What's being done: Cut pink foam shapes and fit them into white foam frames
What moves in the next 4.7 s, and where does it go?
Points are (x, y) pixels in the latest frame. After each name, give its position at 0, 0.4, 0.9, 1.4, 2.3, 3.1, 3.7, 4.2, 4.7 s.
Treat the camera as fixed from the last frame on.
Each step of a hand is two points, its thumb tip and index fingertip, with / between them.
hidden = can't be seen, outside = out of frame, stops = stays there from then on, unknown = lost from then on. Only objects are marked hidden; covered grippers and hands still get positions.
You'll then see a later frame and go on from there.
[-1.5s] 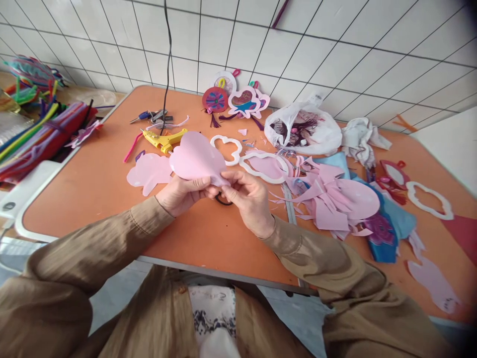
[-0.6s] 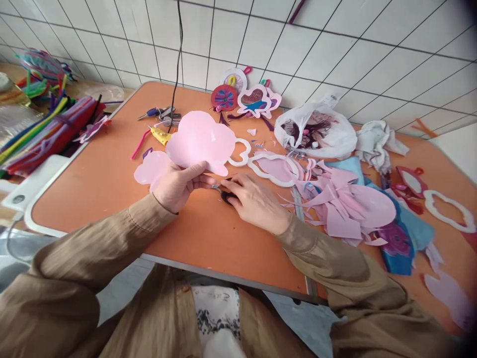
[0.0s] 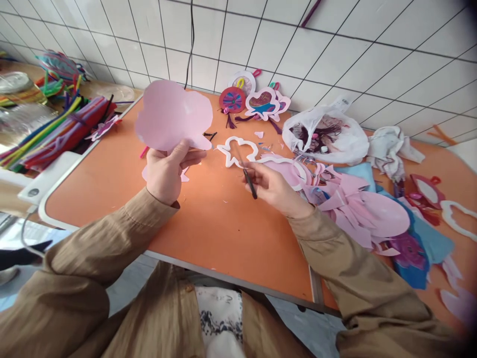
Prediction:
pink flower-shaped foam sheet: (174, 118) (197, 134) (201, 132) (202, 137) (204, 143) (183, 124) (211, 144) (218, 158) (234, 168)
black-handled scissors: (247, 175) (237, 176) (239, 173) (240, 174) (238, 176) (228, 198) stops
white flower-shaped foam frame: (238, 152) (238, 152) (238, 152) (238, 152) (238, 152) (238, 152) (246, 156) (281, 120) (233, 192)
left hand: (196, 137)/(190, 141) (216, 151)/(208, 157) (213, 150)/(209, 158) (208, 151)/(212, 160) (201, 154)/(213, 159) (192, 136)/(195, 143) (219, 160)/(214, 165) (226, 172)/(220, 170) (238, 199)/(237, 192)
right hand: (245, 184)/(235, 166) (245, 189)/(233, 171) (250, 185)/(237, 166) (249, 184)/(239, 164) (249, 184)/(238, 168) (236, 203)/(232, 197) (246, 155)/(251, 142) (280, 133)/(294, 102) (255, 161)/(235, 138)

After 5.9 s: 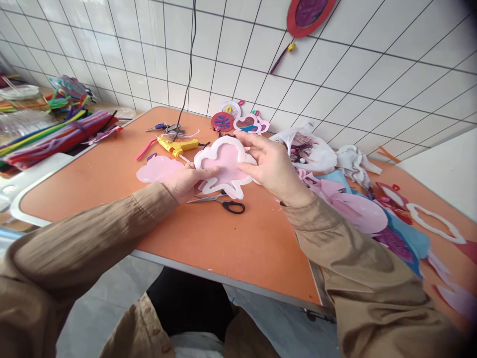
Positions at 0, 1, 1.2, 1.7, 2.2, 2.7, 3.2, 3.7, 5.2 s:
pink flower-shaped foam sheet: (225, 167) (226, 167) (226, 166) (226, 166) (225, 168) (226, 167) (227, 166) (226, 169) (225, 156)
left hand: (229, 168)/(222, 168) (223, 154)/(218, 161) (224, 154)/(215, 164) (225, 159)/(219, 159) (223, 151)/(223, 160) (213, 140)/(219, 155) (207, 127)/(227, 158) (222, 161)/(220, 165) (214, 148)/(221, 157)
right hand: (234, 164)/(228, 134) (232, 156)/(239, 166) (234, 155)/(241, 166) (233, 154)/(241, 166) (230, 150)/(241, 165) (232, 148)/(245, 165) (233, 151)/(242, 165) (231, 151)/(241, 168) (245, 138)/(250, 162)

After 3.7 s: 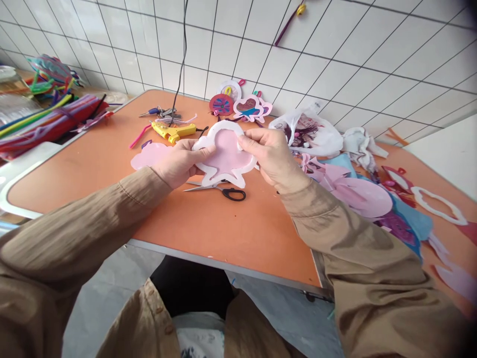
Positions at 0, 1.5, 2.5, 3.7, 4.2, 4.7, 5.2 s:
pink flower-shaped foam sheet: (225, 154) (223, 141) (228, 142) (224, 140) (224, 139) (219, 129) (203, 114)
black-handled scissors: (221, 189) (221, 189) (221, 189) (221, 189) (221, 189) (221, 189) (213, 181)
white flower-shaped foam frame: (225, 154) (223, 141) (228, 142) (224, 140) (224, 139) (219, 129) (203, 114)
left hand: (220, 145)/(218, 151) (211, 131)/(219, 142) (220, 143)/(217, 161) (224, 162)/(222, 153) (226, 161)/(222, 154) (222, 152)/(215, 153) (210, 135)/(207, 141)
right hand: (229, 134)/(241, 152) (245, 119)/(251, 145) (243, 125)/(250, 140) (245, 123)/(250, 147) (247, 121)/(249, 146) (259, 112)/(250, 135) (234, 190)/(218, 184)

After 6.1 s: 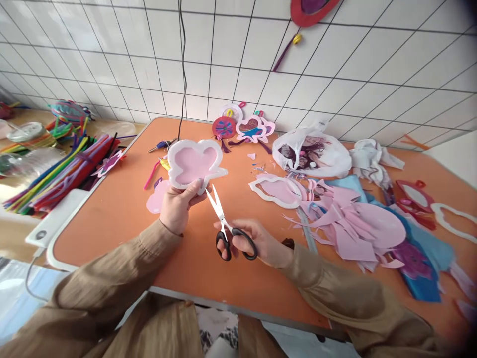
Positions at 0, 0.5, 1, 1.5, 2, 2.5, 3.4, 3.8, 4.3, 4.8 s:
pink flower-shaped foam sheet: (195, 164) (198, 163) (201, 164) (204, 165) (207, 169) (210, 171) (210, 171) (208, 170) stops
white flower-shaped foam frame: (195, 164) (199, 163) (202, 164) (205, 165) (208, 169) (211, 171) (211, 171) (209, 170) stops
left hand: (207, 180)/(203, 182) (207, 178)/(205, 182) (209, 180)/(207, 184) (212, 182)/(208, 184) (213, 185)/(210, 187) stops
right hand: (231, 239)/(210, 231) (231, 236)/(214, 233) (229, 235)/(215, 235) (230, 232)/(216, 234) (230, 230)/(213, 234) (232, 228)/(219, 238) stops

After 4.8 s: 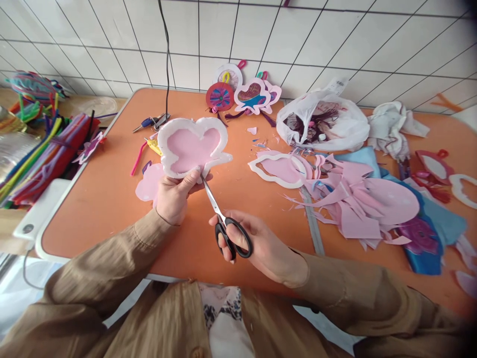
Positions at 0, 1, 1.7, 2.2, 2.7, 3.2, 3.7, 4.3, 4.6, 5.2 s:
pink flower-shaped foam sheet: (192, 148) (187, 146) (192, 146) (196, 148) (198, 149) (195, 148) (180, 143) (186, 145) (188, 146) (195, 147)
white flower-shaped foam frame: (193, 148) (187, 146) (193, 146) (197, 148) (199, 149) (196, 148) (181, 143) (187, 145) (188, 146) (196, 147)
left hand: (205, 168)/(202, 171) (200, 165)/(199, 166) (203, 168)/(203, 168) (207, 170)/(204, 169) (207, 169)/(204, 170) (207, 169)/(204, 171) (195, 161)/(197, 162) (198, 168)/(197, 169) (199, 167)/(198, 170) (203, 169)/(201, 169)
right hand: (221, 221)/(211, 225) (224, 223)/(215, 226) (225, 219)/(213, 226) (222, 221)/(212, 226) (220, 220)/(214, 226) (217, 223)/(215, 226) (228, 225)/(216, 225) (225, 233)/(215, 228) (224, 226)/(214, 228) (225, 220)/(213, 226)

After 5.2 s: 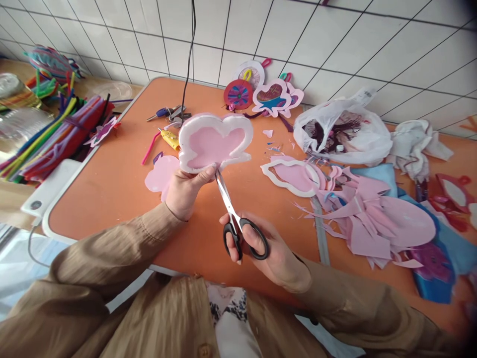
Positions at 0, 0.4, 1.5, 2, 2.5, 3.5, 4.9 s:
pink flower-shaped foam sheet: (215, 142) (220, 150) (222, 152) (216, 145) (219, 149) (219, 148) (192, 128)
black-handled scissors: (233, 217) (234, 219) (232, 220) (231, 218) (231, 220) (230, 221) (239, 194)
white flower-shaped foam frame: (215, 142) (220, 150) (222, 152) (217, 145) (220, 149) (220, 148) (192, 128)
left hand: (221, 166)/(217, 166) (222, 169)/(218, 167) (223, 172)/(218, 169) (222, 167)/(218, 167) (225, 170)/(219, 169) (225, 171)/(219, 171) (208, 153)/(203, 155)
right hand: (241, 221)/(223, 225) (240, 222)/(223, 228) (239, 224)/(222, 230) (236, 225)/(219, 226) (234, 226)/(219, 230) (232, 230)/(217, 229) (245, 202)/(241, 200)

